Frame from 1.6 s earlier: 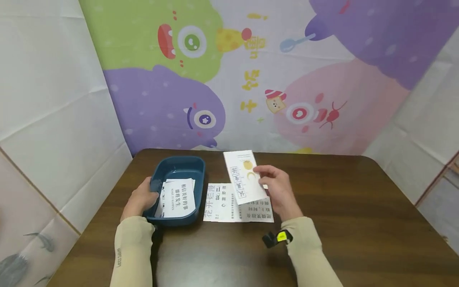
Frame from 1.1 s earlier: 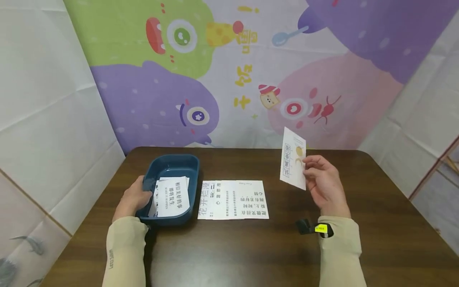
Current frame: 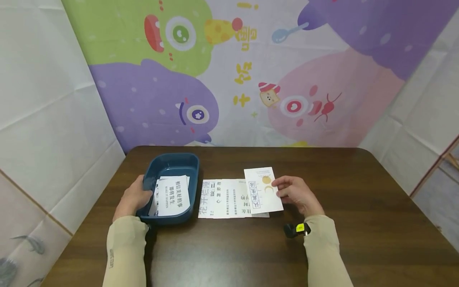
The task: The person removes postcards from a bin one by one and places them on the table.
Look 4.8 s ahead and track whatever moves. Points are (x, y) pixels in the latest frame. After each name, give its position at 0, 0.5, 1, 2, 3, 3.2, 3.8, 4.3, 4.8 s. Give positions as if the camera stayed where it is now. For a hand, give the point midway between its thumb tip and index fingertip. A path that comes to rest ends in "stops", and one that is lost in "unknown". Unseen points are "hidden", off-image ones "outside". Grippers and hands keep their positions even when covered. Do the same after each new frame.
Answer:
right hand: (271, 186) (266, 192) (269, 192) (268, 194) (267, 194) (267, 195) (267, 194) (261, 183) (164, 196)

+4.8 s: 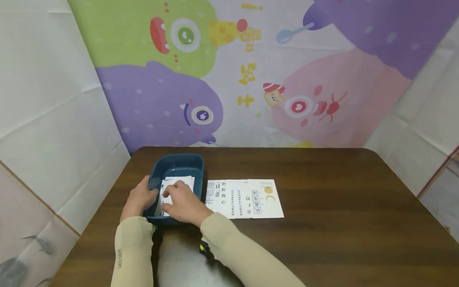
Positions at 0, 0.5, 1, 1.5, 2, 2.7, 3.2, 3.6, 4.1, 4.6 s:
white postcard with bold black Chinese text: (176, 191) (171, 194) (171, 194) (171, 190) (167, 180) (171, 173) (166, 183) (163, 181) (231, 161) (293, 156)
right hand: (170, 196) (177, 191) (175, 187) (178, 179) (177, 173) (180, 172) (175, 178) (175, 177) (243, 162) (299, 160)

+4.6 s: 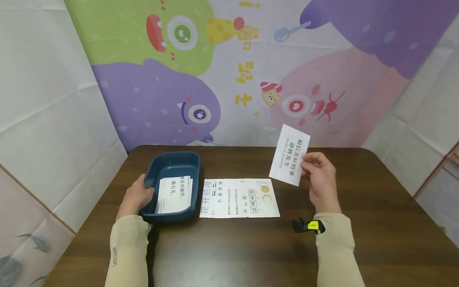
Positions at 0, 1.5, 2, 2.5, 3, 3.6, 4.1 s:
white postcard with bold black Chinese text: (290, 155) (272, 196) stops
right hand: (295, 159) (277, 189) (278, 190) (276, 191) stops

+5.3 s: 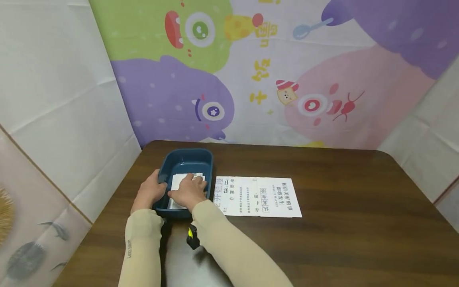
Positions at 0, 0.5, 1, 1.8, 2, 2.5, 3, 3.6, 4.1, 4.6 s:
cream postcard with two lines of black text: (180, 186) (180, 190) (180, 187) (178, 180) (177, 179) (177, 176) (176, 177) (175, 175) stops
right hand: (180, 183) (188, 176) (184, 174) (182, 174) (181, 174) (186, 171) (184, 170) (187, 171) (185, 166) (193, 166)

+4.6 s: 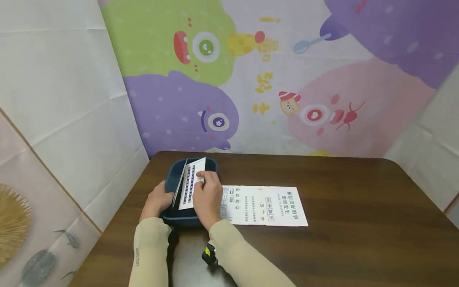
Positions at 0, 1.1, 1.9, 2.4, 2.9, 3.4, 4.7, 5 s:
white postcard with two blue stripes: (192, 183) (346, 174) (302, 204) (300, 206) (300, 206) (299, 205) stops
cream postcard with two lines of black text: (180, 183) (186, 195) stops
right hand: (200, 174) (350, 166) (304, 191) (308, 192) (304, 201) (302, 202) (255, 177) (183, 188)

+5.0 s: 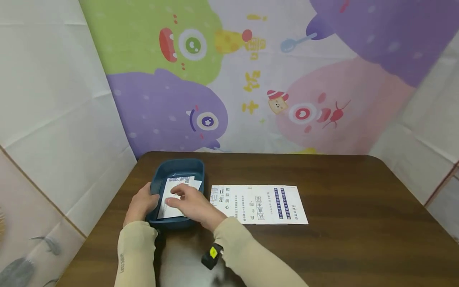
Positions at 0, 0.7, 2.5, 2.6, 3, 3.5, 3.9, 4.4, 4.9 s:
cream postcard with two lines of black text: (174, 197) (175, 192) (173, 177) (177, 179) (241, 174) (301, 192) (295, 202) stops
right hand: (171, 190) (180, 182) (185, 174) (192, 172) (248, 169) (305, 187) (300, 196) stops

